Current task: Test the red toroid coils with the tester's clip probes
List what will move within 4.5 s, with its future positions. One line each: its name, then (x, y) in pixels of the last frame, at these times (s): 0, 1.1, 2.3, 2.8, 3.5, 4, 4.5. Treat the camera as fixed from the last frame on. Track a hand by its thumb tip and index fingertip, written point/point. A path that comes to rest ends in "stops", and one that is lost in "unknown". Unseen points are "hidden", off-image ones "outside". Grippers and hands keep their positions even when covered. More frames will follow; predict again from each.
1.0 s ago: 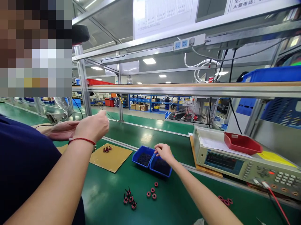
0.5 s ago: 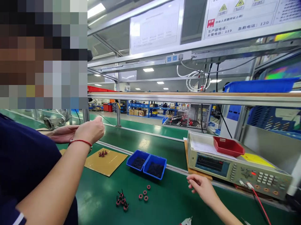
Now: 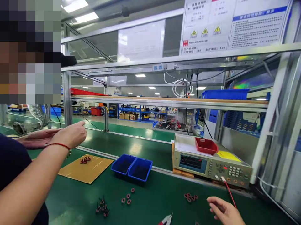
grey clip probe with red lead: (166, 221) (189, 214) (192, 216) stops
grey clip probe with black lead: hidden outside outside outside (221, 224) (219, 223) (219, 224)
left hand: (70, 144)/(86, 143) (192, 220)/(188, 224) (193, 221)/(193, 220) (193, 223)/(193, 220) (194, 221)/(194, 222) stops
right hand: (214, 207)/(211, 206) outside outside outside outside stops

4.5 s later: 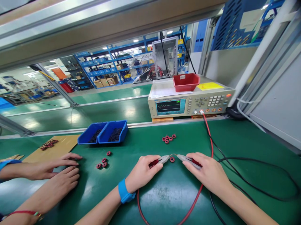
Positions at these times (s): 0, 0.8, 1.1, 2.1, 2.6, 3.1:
grey clip probe with black lead: (187, 161) (188, 155) (187, 154) (186, 155) stops
right hand: (185, 161)/(185, 160) (186, 156)/(184, 154) (185, 154)/(181, 151) (185, 156)/(181, 154) (183, 158)/(179, 156) (184, 158)/(180, 157)

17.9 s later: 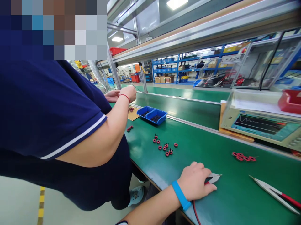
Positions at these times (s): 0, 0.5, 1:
grey clip probe with red lead: (213, 179) (211, 174) (207, 171)
left hand: (220, 193)/(210, 177) (216, 183)/(212, 175) (212, 180)/(203, 174)

